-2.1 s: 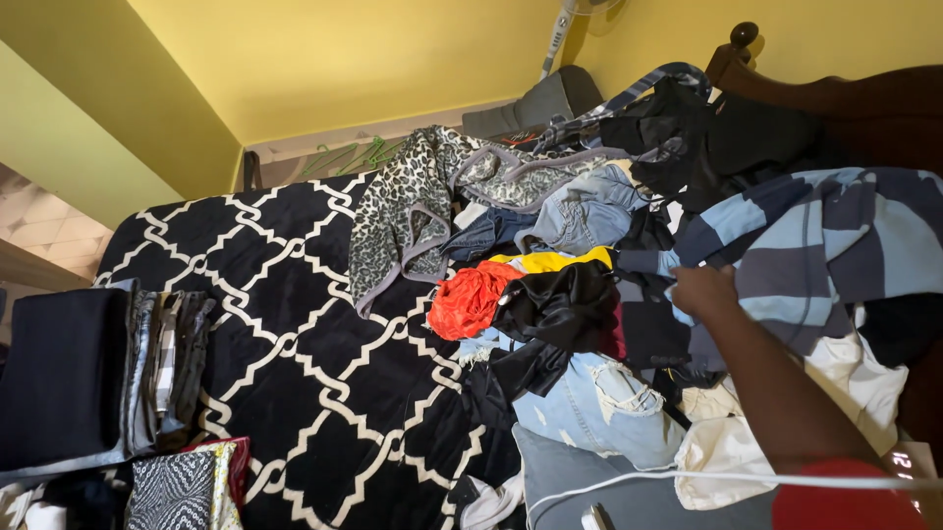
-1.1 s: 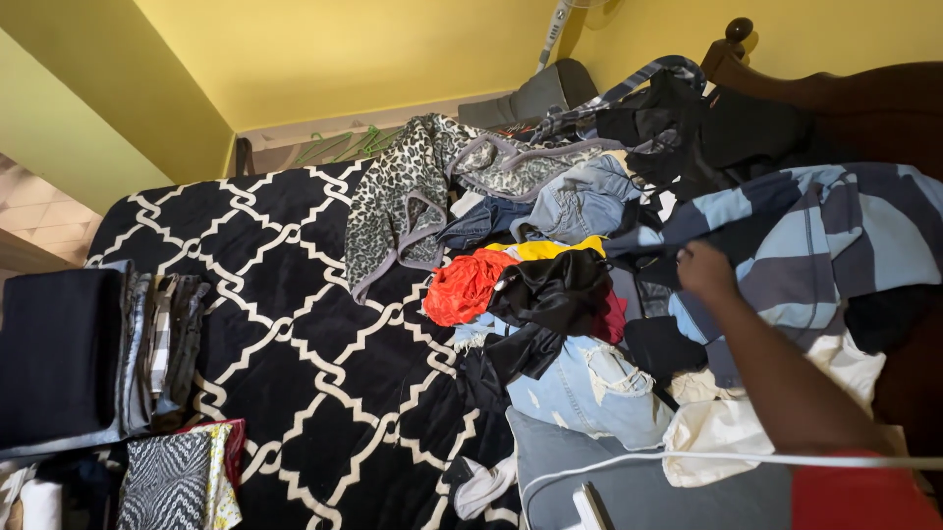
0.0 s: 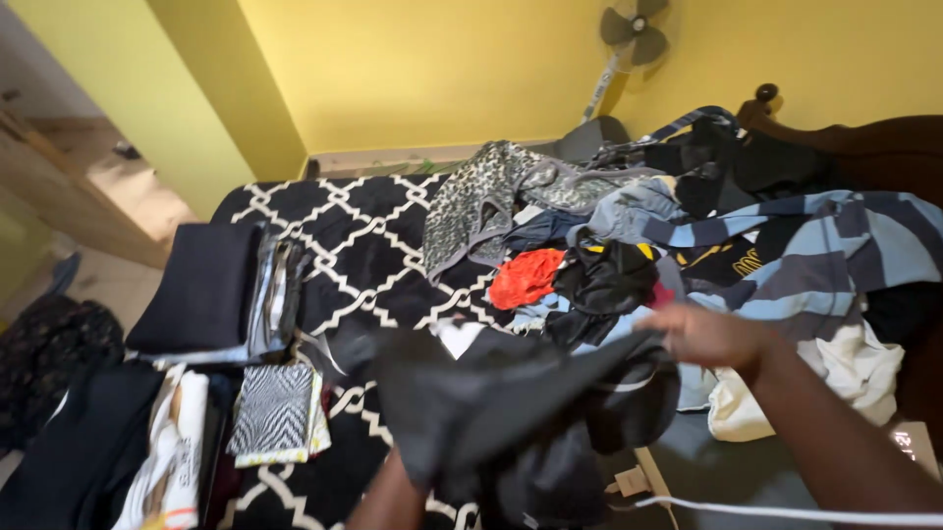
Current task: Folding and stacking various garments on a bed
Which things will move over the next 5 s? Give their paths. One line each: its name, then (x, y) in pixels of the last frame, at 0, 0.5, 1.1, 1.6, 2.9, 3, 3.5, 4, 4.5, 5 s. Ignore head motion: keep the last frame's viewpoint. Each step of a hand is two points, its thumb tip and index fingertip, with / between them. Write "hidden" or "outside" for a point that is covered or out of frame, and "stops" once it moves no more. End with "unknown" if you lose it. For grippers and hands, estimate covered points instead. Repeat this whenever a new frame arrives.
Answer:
black sports jersey with white number: (508, 405) (398, 376) (390, 438) (411, 466) (364, 395) (363, 402) (397, 414) (394, 350) (378, 345) (393, 385)
left hand: (469, 321)/(520, 325) (446, 311)/(484, 311) (399, 384)/(429, 369) (395, 460)/(419, 429) (198, 299)/(172, 294) (201, 311)/(183, 312) (272, 333)/(236, 333) (249, 253)/(250, 247) (231, 264)/(233, 260) (297, 306)/(301, 307)
right hand: (645, 335)/(636, 352) outside (456, 436)/(450, 414) (458, 429)/(419, 450) (584, 257)/(571, 251) (574, 248)/(574, 246) (554, 251)/(549, 240) (550, 215)/(541, 202) (536, 221)/(544, 223) (481, 287)/(493, 295)

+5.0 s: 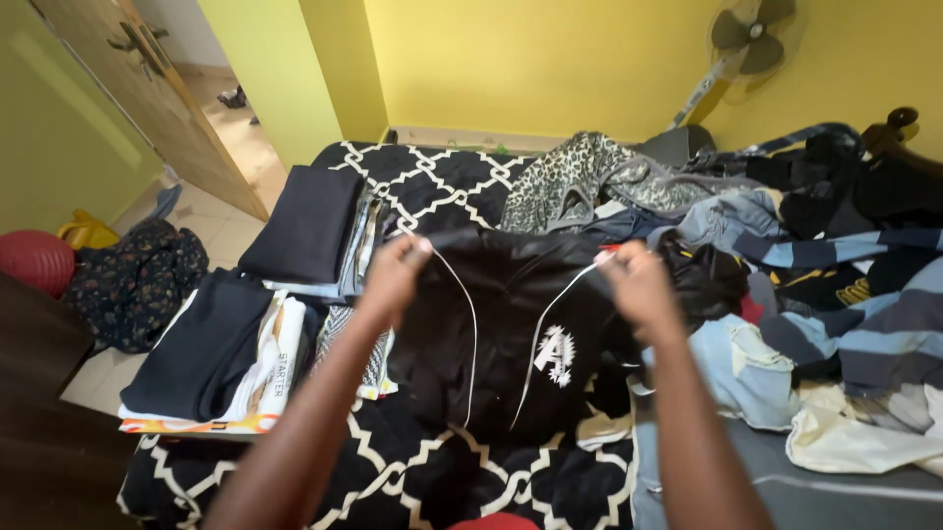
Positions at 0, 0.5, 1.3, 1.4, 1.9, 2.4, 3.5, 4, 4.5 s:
black sports jersey with white number: (508, 331) (511, 358) (514, 359) (512, 360) (526, 336) (497, 284) (487, 306) (491, 314) (496, 292)
left hand: (429, 245)/(431, 247) (500, 317)/(501, 321) (496, 336)/(510, 313) (489, 331)/(482, 304) (519, 265)/(505, 265) (479, 183)/(463, 182) (462, 205)/(454, 202) (394, 231)/(402, 212) (451, 126)/(444, 114)
right hand: (599, 258)/(608, 269) (519, 312)/(533, 322) (529, 330)/(543, 322) (538, 327)/(550, 320) (569, 295)/(580, 275) (586, 282)/(599, 267) (565, 340)/(556, 336) (656, 307)/(687, 292) (636, 249)/(656, 240)

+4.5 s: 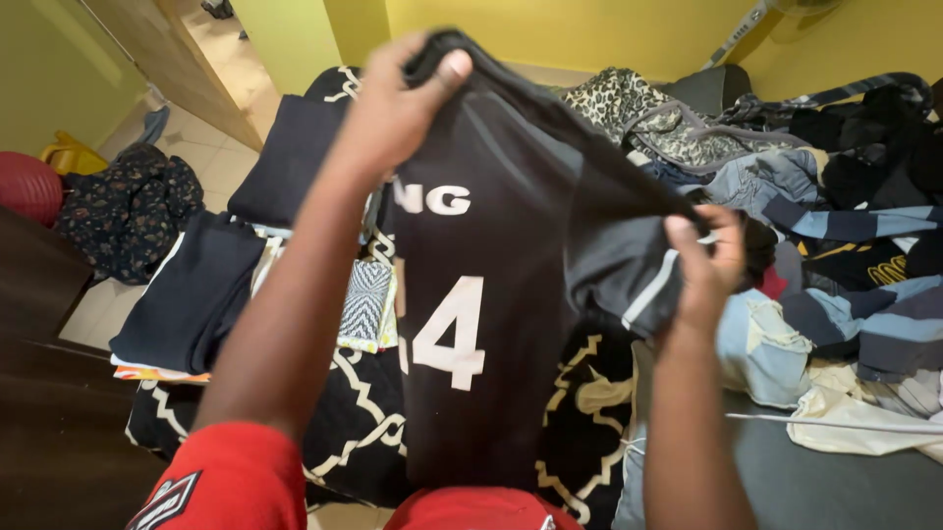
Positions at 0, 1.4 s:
black sports jersey with white number: (508, 265) (479, 332)
left hand: (467, 62)/(458, 45) (432, 447)/(430, 442)
right hand: (673, 222)/(698, 213) (496, 435)/(499, 432)

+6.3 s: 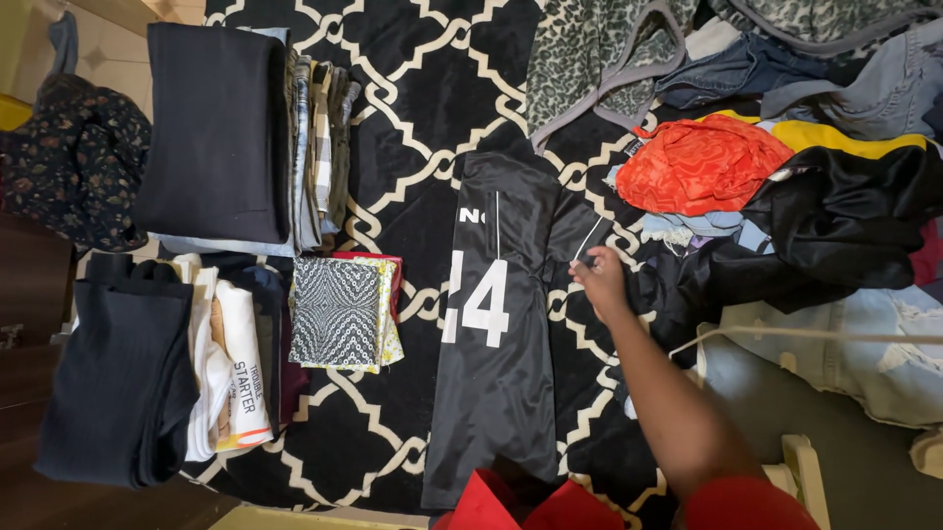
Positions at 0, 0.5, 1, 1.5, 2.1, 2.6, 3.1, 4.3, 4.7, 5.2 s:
black sports jersey with white number: (501, 317) (499, 317) (496, 320) (491, 327) (489, 341) (486, 337) (493, 364) (498, 302) (502, 310) (494, 376)
right hand: (574, 261)/(589, 251) (570, 240)/(593, 219) (529, 302)/(522, 288) (526, 449)/(529, 435) (547, 471)/(551, 458) (540, 449)/(542, 436) (546, 475)/(557, 468) (545, 397)/(557, 389) (547, 406)/(557, 397) (548, 473)/(559, 473)

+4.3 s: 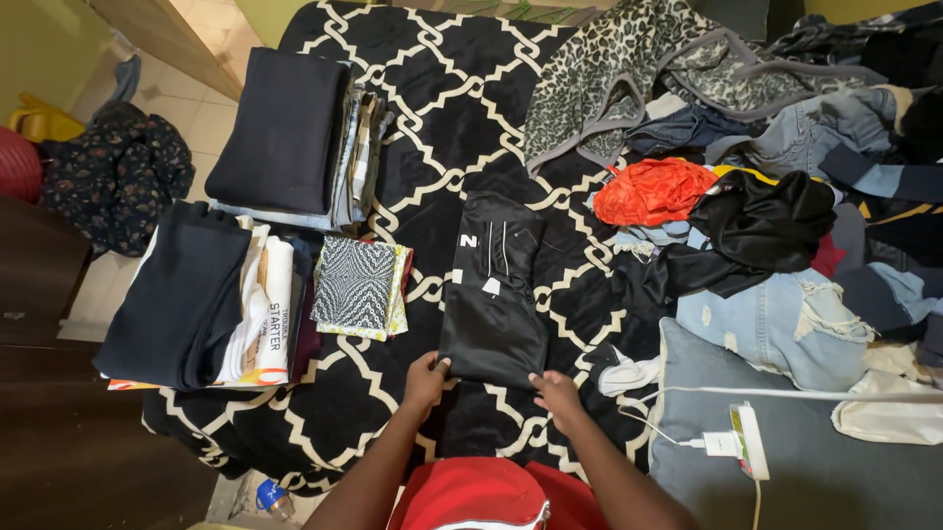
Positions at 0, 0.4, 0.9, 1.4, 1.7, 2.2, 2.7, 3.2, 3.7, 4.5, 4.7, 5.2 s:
black sports jersey with white number: (494, 291) (496, 298) (487, 349) (487, 347) (487, 342) (481, 368) (493, 346) (499, 335) (496, 340) (490, 377) (490, 386) (449, 379)
left hand: (442, 356)/(445, 352) (448, 380)/(438, 393) (438, 428)/(435, 434) (455, 407)/(448, 399) (451, 406)/(448, 400) (504, 359)/(522, 367) (450, 314)/(465, 332) (466, 343)/(462, 346) (460, 357)/(439, 350) (460, 399)/(470, 388) (458, 387)/(453, 385) (410, 396)/(413, 374)
right hand: (530, 375)/(541, 375) (532, 383)/(541, 381) (531, 443)/(540, 443) (493, 466)/(507, 400) (498, 426)/(474, 399) (510, 436)/(478, 409) (515, 297)/(517, 271) (526, 349)/(548, 337) (526, 346)/(556, 329) (518, 385)/(523, 366) (517, 391)/(520, 368) (476, 383)/(480, 344)

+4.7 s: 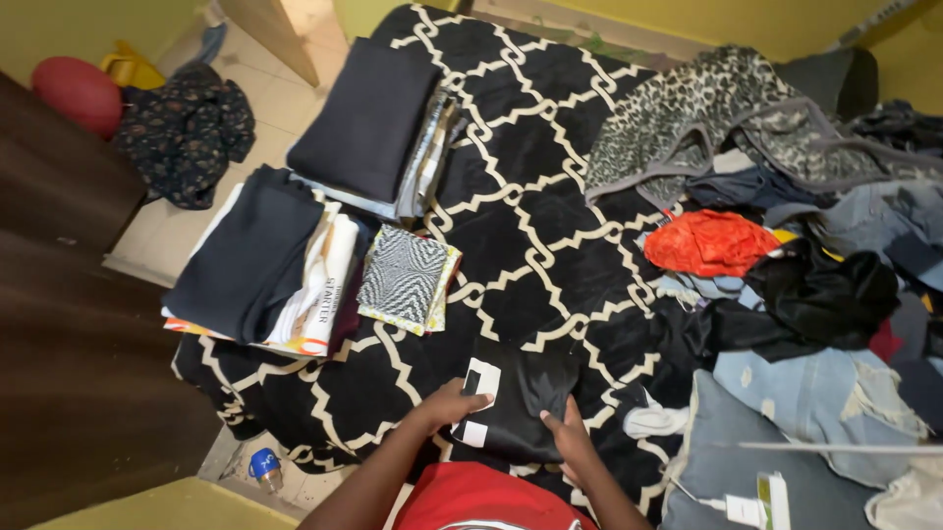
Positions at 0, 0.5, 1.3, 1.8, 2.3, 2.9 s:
black sports jersey with white number: (519, 400) (488, 385) (448, 357) (469, 360) (480, 370) (385, 330)
left hand: (491, 395)/(482, 392) (450, 393)/(452, 373) (345, 359)/(396, 347) (380, 388)/(410, 374) (411, 384)/(440, 374) (355, 344)/(354, 326)
right hand: (543, 412)/(548, 389) (515, 394)/(522, 357) (504, 363)/(512, 317) (522, 374)/(529, 322) (517, 384)/(527, 327) (521, 396)/(512, 378)

